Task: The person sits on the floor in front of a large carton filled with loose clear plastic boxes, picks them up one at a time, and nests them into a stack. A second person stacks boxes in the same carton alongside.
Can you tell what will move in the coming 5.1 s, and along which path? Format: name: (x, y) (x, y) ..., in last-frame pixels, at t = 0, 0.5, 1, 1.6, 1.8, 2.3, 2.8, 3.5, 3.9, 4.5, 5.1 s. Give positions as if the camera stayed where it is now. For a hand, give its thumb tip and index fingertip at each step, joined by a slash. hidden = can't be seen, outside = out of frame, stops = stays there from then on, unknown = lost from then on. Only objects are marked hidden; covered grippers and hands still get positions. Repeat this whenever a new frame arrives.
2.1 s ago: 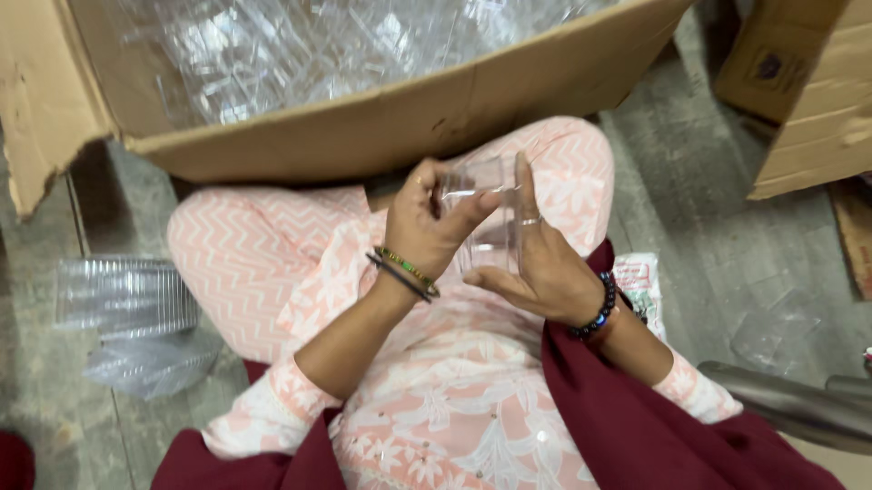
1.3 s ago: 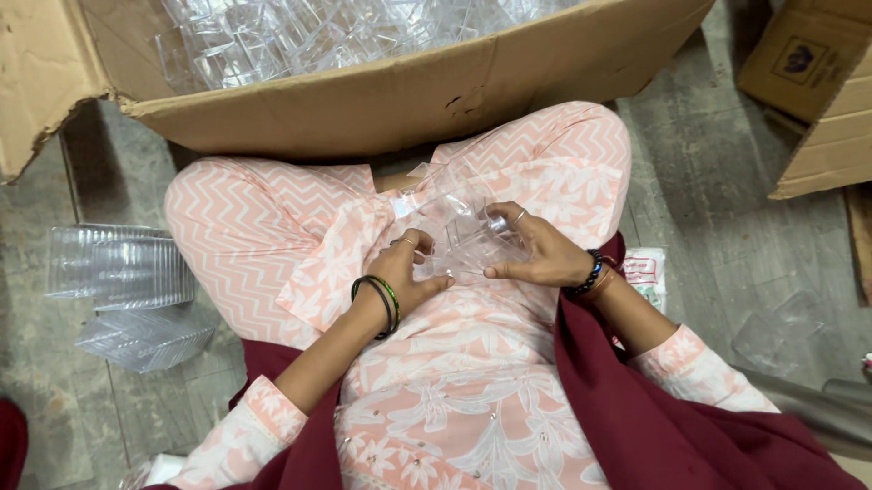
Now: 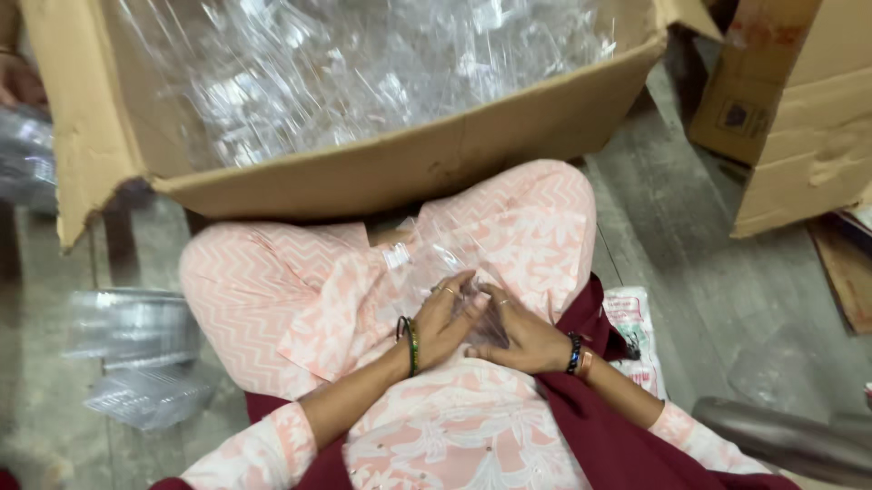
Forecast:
short stack of clear plastic boxes: (480, 313) (474, 214) (462, 253) (460, 255) (457, 251) (573, 217) (628, 267) (639, 263) stops
few nested clear plastic boxes: (436, 261) (436, 261) (436, 261) (436, 261) (436, 261) (436, 261) (436, 261) (423, 295) (466, 266) (563, 342) (543, 316)
left hand: (481, 306)/(473, 276) (434, 226)/(424, 195) (427, 272)/(435, 239) (428, 283)/(437, 239) (426, 267)/(435, 237) (381, 303)/(393, 258) (381, 311)/(384, 268) (314, 318)/(322, 277) (295, 260)/(293, 244) (456, 279)/(451, 272) (491, 310)/(492, 271)
right hand: (475, 352)/(474, 301) (477, 230)/(495, 195) (471, 273)/(487, 239) (469, 280)/(485, 243) (460, 280)/(476, 235) (558, 235)/(596, 202) (607, 265)/(666, 253) (439, 331)/(424, 287) (482, 307)/(489, 267) (526, 356)/(531, 331) (526, 354)/(551, 321)

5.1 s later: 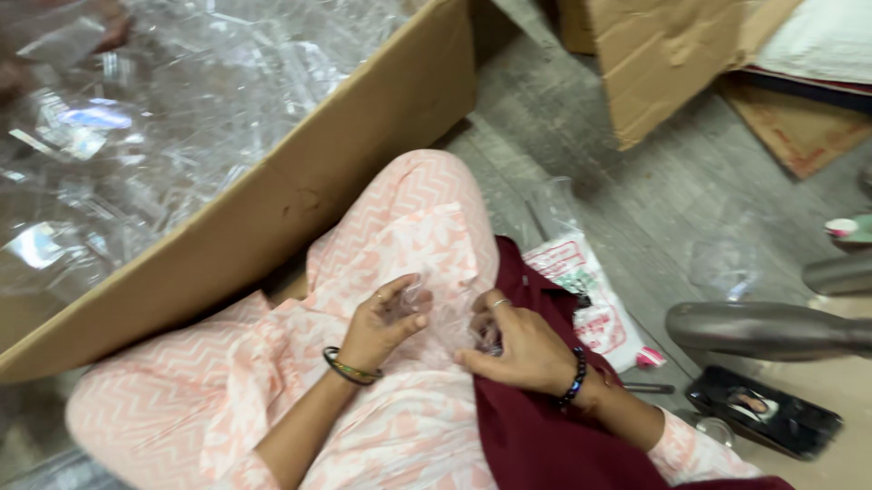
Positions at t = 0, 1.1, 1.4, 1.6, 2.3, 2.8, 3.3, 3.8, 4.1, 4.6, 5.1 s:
few nested clear plastic boxes: (452, 321) (455, 310) (441, 331) (448, 339) (630, 240) stops
left hand: (425, 319)/(416, 276) (435, 334)/(428, 279) (440, 338)/(431, 290) (444, 331)/(444, 292) (394, 295)/(390, 280) (377, 312)/(375, 296) (363, 308)/(359, 296) (348, 317)/(343, 304) (345, 320)/(340, 306) (343, 319)/(337, 306) (309, 325)/(301, 312)
right hand: (461, 359)/(478, 311) (476, 317)/(470, 247) (458, 348)/(462, 286) (444, 354)/(447, 290) (601, 230)/(666, 198) (496, 336)/(497, 316) (575, 233)/(567, 226) (513, 235)/(519, 224) (507, 237)/(521, 218) (488, 228)/(506, 234) (647, 223)/(652, 219)

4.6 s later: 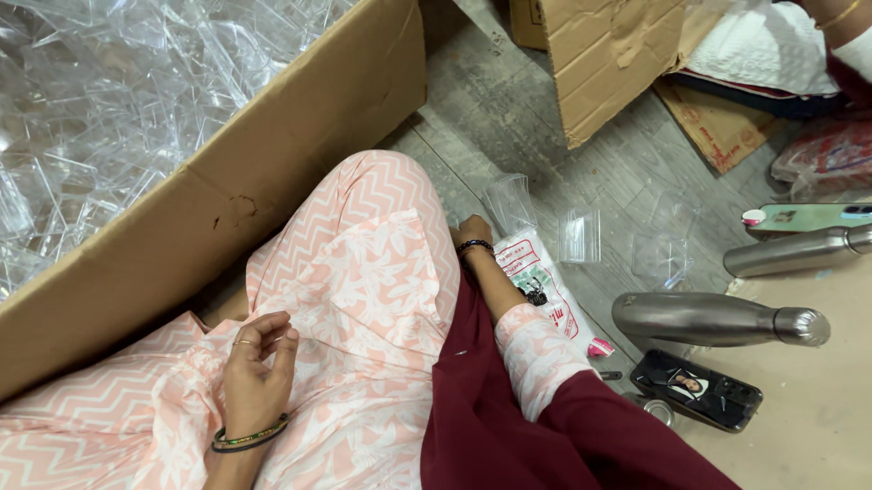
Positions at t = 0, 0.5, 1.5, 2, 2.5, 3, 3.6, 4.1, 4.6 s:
tall stack of clear plastic boxes: hidden hidden hidden hidden (61, 145) (113, 179) (174, 221) (42, 217) (146, 199)
left hand: (291, 334)/(283, 320) (252, 343)/(242, 330) (15, 214)/outside (70, 195)/(33, 187) (40, 159)/(32, 144) outside (40, 214)/(134, 191) (17, 197)/(37, 173) (151, 178)/(115, 162)
right hand: (442, 225)/(460, 230) (593, 217)/(598, 212) (190, 119)/(179, 115) (167, 201)/(89, 155) (25, 134)/(59, 100) (119, 120)/(80, 113) (156, 166)/(159, 155) (201, 37)/outside (175, 160)/(179, 169)

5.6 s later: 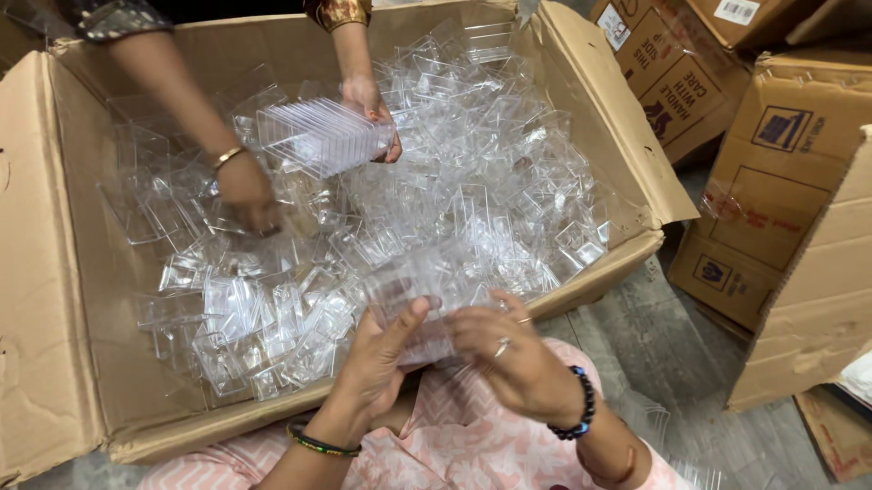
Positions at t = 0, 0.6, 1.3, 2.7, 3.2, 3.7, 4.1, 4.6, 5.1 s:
tall stack of clear plastic boxes: (422, 302) (322, 294) (345, 300) (353, 386) outside (407, 452) (355, 422) (287, 425) (320, 378)
clear plastic box: hidden hidden hidden (562, 320) (524, 405) (674, 437) hidden hidden hidden
left hand: (418, 302)/(416, 283) (285, 286)/(311, 266) (318, 297)/(330, 272) (308, 371)/(350, 328) (417, 469)/(464, 399) (385, 426)/(423, 384) (310, 398)/(346, 385) (228, 424)/(272, 406) (271, 375)/(320, 332)
right hand: (479, 349)/(467, 338) (465, 175)/(471, 175) (451, 194)/(437, 222) (578, 329)/(565, 329) (529, 449)/(535, 445) (649, 443)/(657, 448) (644, 440)/(659, 426) (486, 224)/(500, 212) (530, 217)/(529, 218)

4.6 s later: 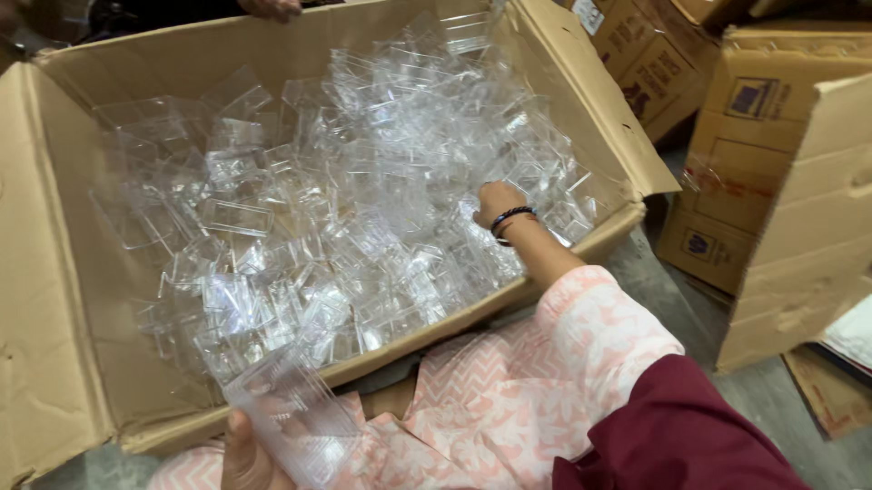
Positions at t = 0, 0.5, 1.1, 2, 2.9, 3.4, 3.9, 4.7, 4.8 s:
tall stack of clear plastic boxes: (293, 415) (322, 366) (405, 435) (278, 433) (395, 437) (400, 473) (411, 481) (397, 471) (403, 473)
clear plastic box: hidden hidden hidden hidden (503, 370) (565, 338) (540, 430) (550, 467) outside
clear plastic box: hidden hidden hidden hidden hidden (507, 342) (465, 440) hidden hidden
left hand: (234, 417)/(277, 398) (273, 365)/(319, 322) (379, 425)/(393, 386) (209, 459)/(253, 392) (333, 458)/(370, 389) (366, 484)/(364, 416) (377, 474)/(395, 430) (339, 483)/(388, 427) (348, 472)/(399, 430)
right hand: (476, 212)/(488, 200) (517, 198)/(515, 200) (436, 405)/(421, 364) (374, 258)/(367, 239) (503, 451)/(519, 445) (539, 400)/(552, 382) outside outside outside

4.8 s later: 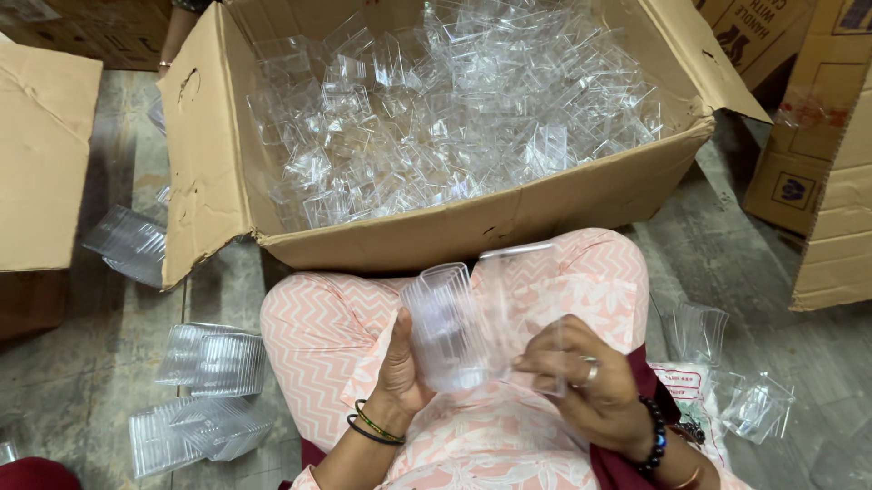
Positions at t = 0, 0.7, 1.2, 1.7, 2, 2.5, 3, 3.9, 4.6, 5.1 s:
tall stack of clear plastic boxes: (450, 329) (459, 323) (465, 322) (460, 354) (447, 363) (466, 359) (426, 340) (409, 342) (401, 320) (411, 318)
clear plastic box: (522, 316) (523, 265) (528, 264) (470, 300) (688, 258) (496, 311) (443, 290) (450, 236) (451, 218) (447, 246)
left hand: (405, 310)/(450, 302) (451, 323)/(431, 293) (452, 324)/(433, 293) (474, 358)/(447, 317) (448, 354)/(436, 328) (465, 339)/(472, 301) (409, 315)/(429, 292) (380, 338)/(405, 303) (400, 319)/(392, 280) (411, 310)/(397, 281)
right hand: (538, 371)/(525, 363) (515, 330)/(531, 304) (519, 322)/(539, 297) (487, 357)/(494, 329) (667, 275)/(702, 269) (532, 359)/(521, 350) (475, 325)/(480, 322) (476, 292)/(460, 286) (461, 271)/(451, 253) (444, 291)/(442, 274)

